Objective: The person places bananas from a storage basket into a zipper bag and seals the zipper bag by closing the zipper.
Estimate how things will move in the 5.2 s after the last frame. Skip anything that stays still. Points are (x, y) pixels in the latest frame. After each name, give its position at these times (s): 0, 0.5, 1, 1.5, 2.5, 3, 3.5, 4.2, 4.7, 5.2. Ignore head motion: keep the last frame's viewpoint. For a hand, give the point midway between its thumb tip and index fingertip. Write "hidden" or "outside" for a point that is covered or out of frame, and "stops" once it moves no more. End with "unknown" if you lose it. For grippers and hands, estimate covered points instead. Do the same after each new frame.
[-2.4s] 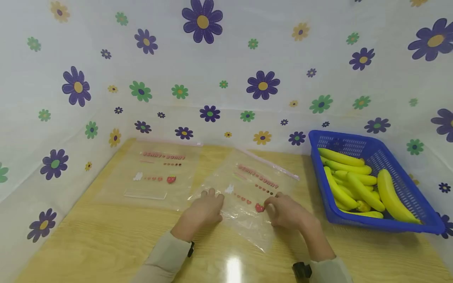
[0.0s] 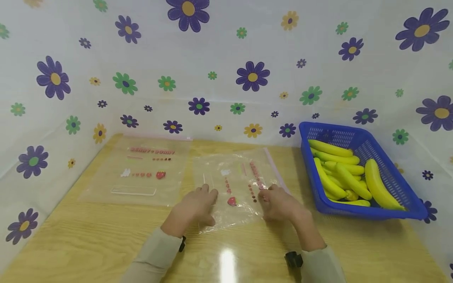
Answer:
clear zipper bag with pink zip: (237, 187) (236, 182) (234, 180) (233, 179) (231, 176) stops
left hand: (209, 208) (199, 197) (198, 196) (197, 196) (195, 191) (200, 186) (243, 189) (260, 195) (258, 193) (254, 193)
right hand: (252, 205) (246, 205) (242, 203) (245, 204) (240, 195) (254, 184) (272, 174) (272, 172) (272, 177) (257, 176)

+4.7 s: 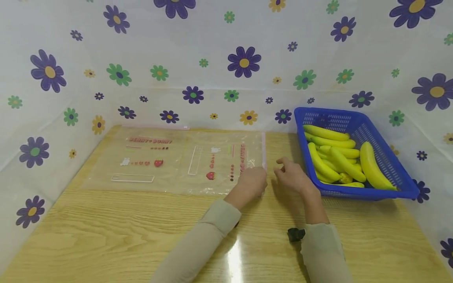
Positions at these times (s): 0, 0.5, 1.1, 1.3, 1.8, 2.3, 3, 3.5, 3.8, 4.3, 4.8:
clear zipper bag with pink zip: (224, 162) (223, 161) (222, 159) (225, 158) (226, 160) (226, 157) (220, 159) (221, 164) (215, 164) (216, 169) (220, 160)
left hand: (253, 180) (248, 179) (244, 177) (246, 174) (240, 171) (239, 164) (247, 165) (241, 169) (238, 169) (234, 168) (228, 158)
right hand: (266, 164) (251, 163) (247, 161) (249, 161) (251, 165) (255, 165) (250, 167) (246, 166) (242, 167) (238, 170) (247, 167)

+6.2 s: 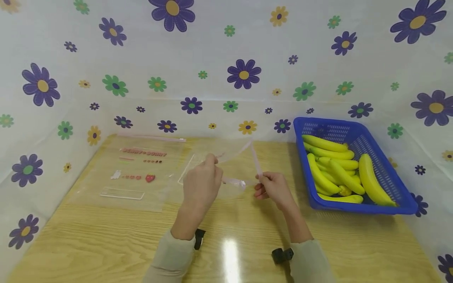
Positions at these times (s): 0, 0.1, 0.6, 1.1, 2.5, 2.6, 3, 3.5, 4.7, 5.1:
clear zipper bag with pink zip: (218, 169) (213, 169) (212, 156) (206, 163) (205, 175) (205, 172) stops
left hand: (210, 165) (209, 164) (204, 165) (199, 161) (197, 152) (194, 153) (193, 150) (195, 149) stops
right hand: (248, 175) (247, 175) (247, 177) (241, 175) (240, 177) (242, 177) (246, 173) (291, 154) (308, 181) (309, 170)

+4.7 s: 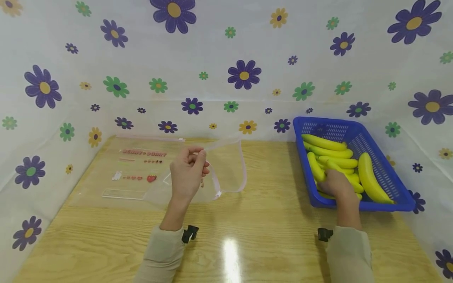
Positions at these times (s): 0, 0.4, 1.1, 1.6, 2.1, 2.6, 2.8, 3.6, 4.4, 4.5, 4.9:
clear zipper bag with pink zip: (205, 171) (205, 172) (204, 172) (204, 171) (202, 171) (202, 171) (203, 171) (206, 173) (210, 175) stops
bunch of yellow bananas: (331, 173) (331, 169) (329, 156) (332, 146) (298, 149) (270, 160) (263, 160) (249, 163) (240, 169) stops
left hand: (199, 150) (199, 150) (199, 150) (199, 150) (198, 149) (199, 150) (200, 151) (201, 154) (207, 156) (208, 156) (211, 157)
right hand: (308, 179) (309, 169) (323, 151) (319, 152) (289, 158) (267, 173) (261, 169) (249, 165) (248, 166) (248, 167) (245, 171)

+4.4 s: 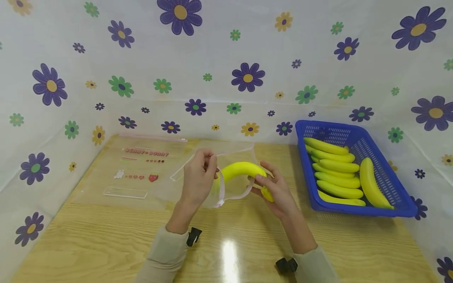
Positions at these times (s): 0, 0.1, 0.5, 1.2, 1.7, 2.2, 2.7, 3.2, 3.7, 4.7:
bunch of yellow bananas: (242, 171) (242, 170) (240, 171) (235, 168) (233, 168) (228, 170) (225, 168) (220, 161) (217, 159) (214, 169)
left hand: (210, 157) (210, 157) (213, 158) (212, 158) (216, 160) (213, 158) (212, 154) (208, 152) (207, 148) (217, 161)
right hand: (250, 167) (249, 168) (247, 173) (245, 173) (248, 169) (246, 173) (244, 165) (244, 155) (244, 158) (249, 166)

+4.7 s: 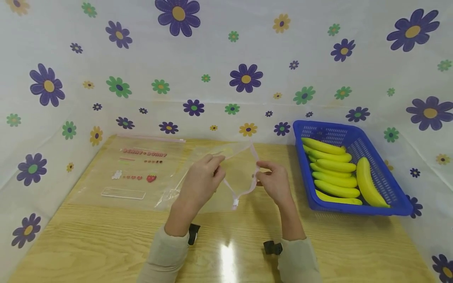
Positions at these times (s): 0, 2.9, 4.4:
large single yellow banana: (367, 185) hidden (289, 157)

